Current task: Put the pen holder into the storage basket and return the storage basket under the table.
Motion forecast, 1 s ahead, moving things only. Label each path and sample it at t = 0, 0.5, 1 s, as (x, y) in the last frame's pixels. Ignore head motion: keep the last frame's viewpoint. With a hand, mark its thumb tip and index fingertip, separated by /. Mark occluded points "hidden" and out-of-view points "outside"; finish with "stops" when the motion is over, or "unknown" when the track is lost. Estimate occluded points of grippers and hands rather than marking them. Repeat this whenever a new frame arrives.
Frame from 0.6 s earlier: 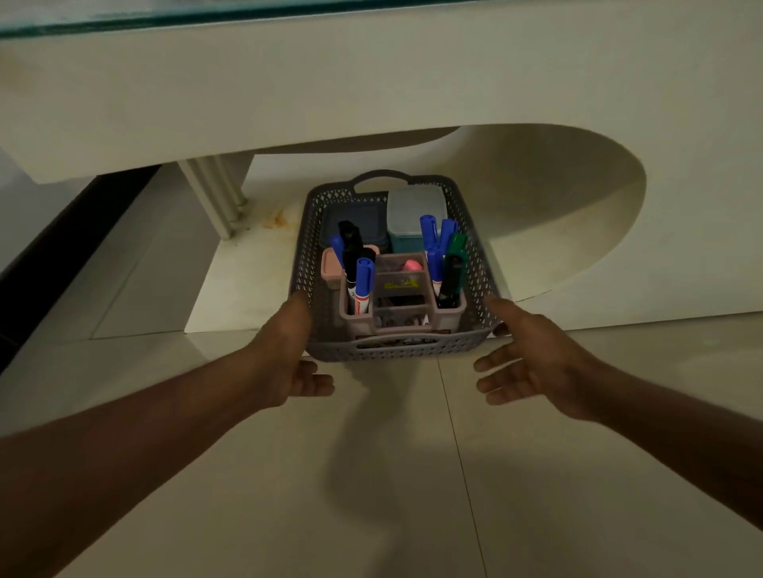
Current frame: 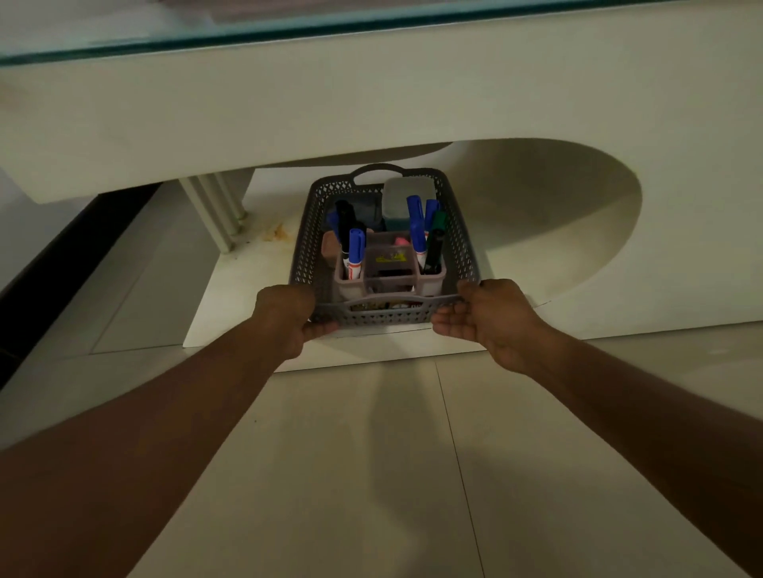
left hand: (316, 300)/(317, 294) (325, 281)/(319, 282) (325, 282)/(318, 285)
right hand: (459, 284)/(448, 295) (460, 265)/(452, 268) (462, 267)/(456, 268)

